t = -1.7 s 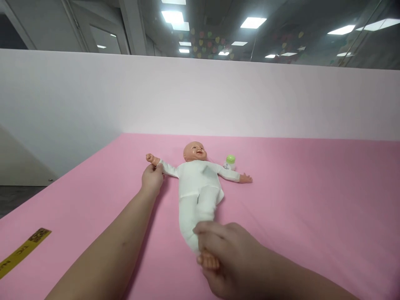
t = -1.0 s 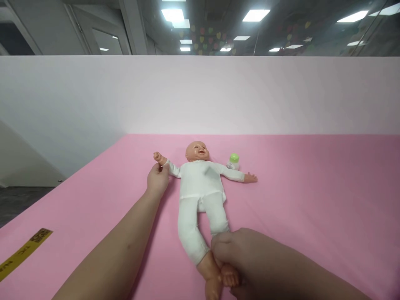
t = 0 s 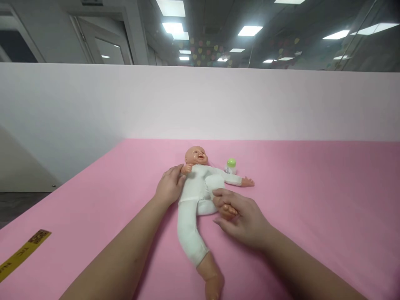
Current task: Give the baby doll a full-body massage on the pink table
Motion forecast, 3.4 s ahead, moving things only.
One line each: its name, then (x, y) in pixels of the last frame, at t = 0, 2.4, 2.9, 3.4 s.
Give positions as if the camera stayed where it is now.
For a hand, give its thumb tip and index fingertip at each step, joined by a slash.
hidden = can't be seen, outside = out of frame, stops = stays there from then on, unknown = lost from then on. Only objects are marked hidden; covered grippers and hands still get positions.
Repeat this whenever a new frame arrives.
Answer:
right hand: (218, 219)/(218, 210) (231, 291)/(226, 287) outside/(222, 281) (221, 204)/(225, 206)

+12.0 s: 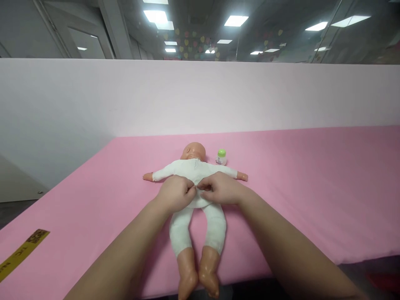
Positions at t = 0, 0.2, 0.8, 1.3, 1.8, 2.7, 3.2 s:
left hand: (193, 188)/(187, 198) (194, 182)/(195, 187) (195, 181)/(189, 193) (198, 187)/(197, 184) (196, 189)/(196, 175) (196, 193)/(196, 174) (193, 192)/(198, 170)
right hand: (206, 193)/(204, 194) (205, 186)/(202, 183) (200, 189)/(205, 193) (204, 187)/(201, 189) (202, 181)/(200, 183) (199, 184)/(195, 172) (192, 187)/(196, 167)

